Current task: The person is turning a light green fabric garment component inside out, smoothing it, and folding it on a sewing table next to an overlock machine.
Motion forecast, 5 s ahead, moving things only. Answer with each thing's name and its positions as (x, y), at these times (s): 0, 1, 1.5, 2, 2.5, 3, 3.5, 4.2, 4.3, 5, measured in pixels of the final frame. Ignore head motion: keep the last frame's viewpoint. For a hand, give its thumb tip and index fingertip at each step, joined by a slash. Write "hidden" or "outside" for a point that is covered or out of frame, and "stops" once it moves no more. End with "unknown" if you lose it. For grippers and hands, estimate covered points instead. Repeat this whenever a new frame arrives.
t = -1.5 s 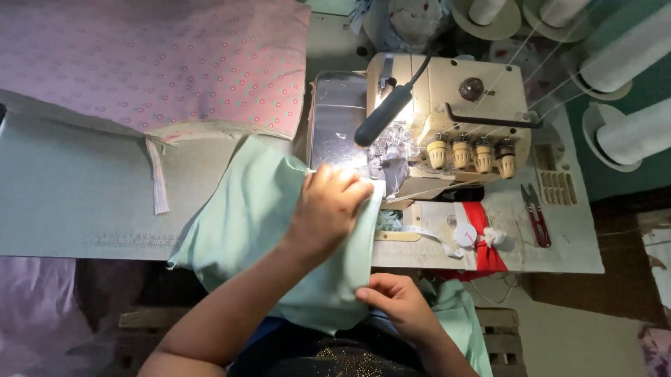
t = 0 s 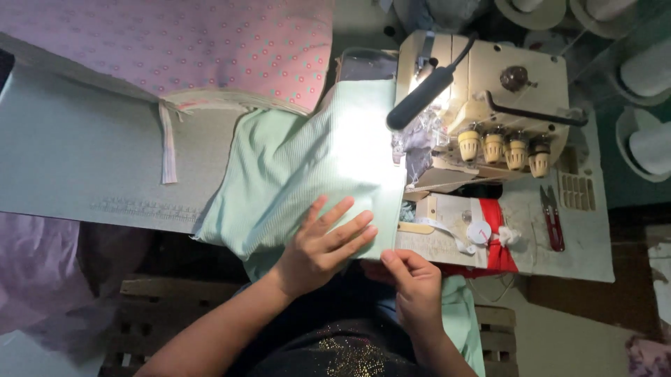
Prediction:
light green fabric garment: (309, 178) (305, 244) (399, 302) (419, 337) outside (324, 366) outside outside outside (193, 335)
left hand: (360, 243)/(379, 229) (393, 282)/(387, 249) (388, 259)/(393, 259) (343, 265)/(340, 248) outside/(411, 366) (224, 356)/(221, 346) outside outside outside (102, 155)/(75, 172)
right hand: (384, 251)/(380, 254) (406, 197)/(392, 198) (435, 345)/(438, 331) (601, 324)/(591, 328) (500, 318)/(495, 264) (422, 266)/(428, 266) (336, 284)/(337, 272) outside/(314, 375) (310, 370)/(296, 375) (303, 372)/(299, 358)

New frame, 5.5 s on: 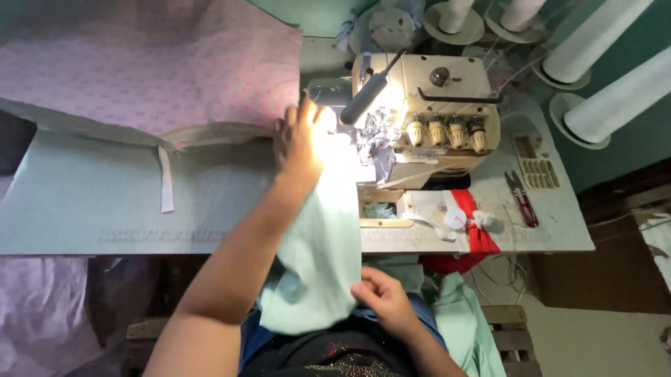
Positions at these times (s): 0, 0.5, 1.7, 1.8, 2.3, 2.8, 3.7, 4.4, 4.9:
light green fabric garment: (320, 241) (333, 238) (330, 184) (330, 184) (322, 212) (325, 207) (326, 164) (323, 186) (323, 254)
left hand: (325, 123)/(324, 129) (353, 156)/(356, 160) (306, 146)/(290, 163) (299, 246)/(269, 259) (275, 286)/(279, 262) (284, 277)/(288, 269) (299, 186)/(270, 161) (336, 323)/(320, 295) (258, 318)/(260, 308)
right hand: (353, 290)/(351, 281) (361, 304)/(361, 309) (349, 241)/(351, 244) (348, 265)/(354, 261) (363, 273)/(360, 275) (364, 264)/(362, 270) (379, 174)/(386, 170) (338, 314)/(335, 311) (368, 350)/(366, 337)

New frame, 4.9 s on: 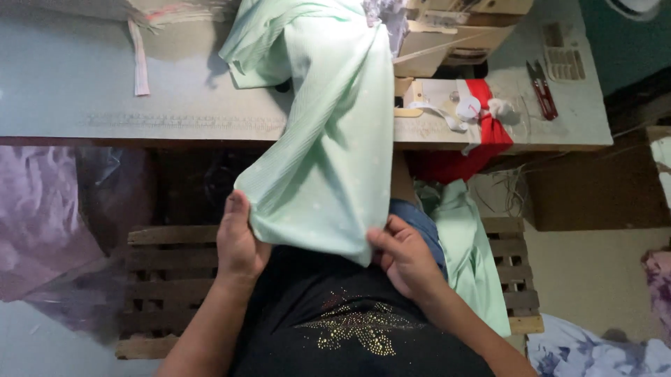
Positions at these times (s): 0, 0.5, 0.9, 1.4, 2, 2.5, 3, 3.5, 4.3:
light green fabric garment: (320, 131) (346, 136) (352, 145) (349, 153) (348, 135) (339, 73) (337, 43) outside outside
left hand: (252, 198)/(254, 189) (353, 267)/(369, 253) (358, 284)/(372, 281) (379, 307)/(380, 302) (305, 122)/(342, 111) (325, 104)/(289, 65) (317, 55)/(337, 20) outside outside
right hand: (369, 229)/(366, 220) (380, 284)/(380, 243) (385, 289)/(380, 267) (385, 296)/(377, 277) (388, 300)/(397, 252) (403, 265)/(389, 261) (374, 191)/(365, 179) (370, 112)/(367, 99) (367, 53)/(362, 48)

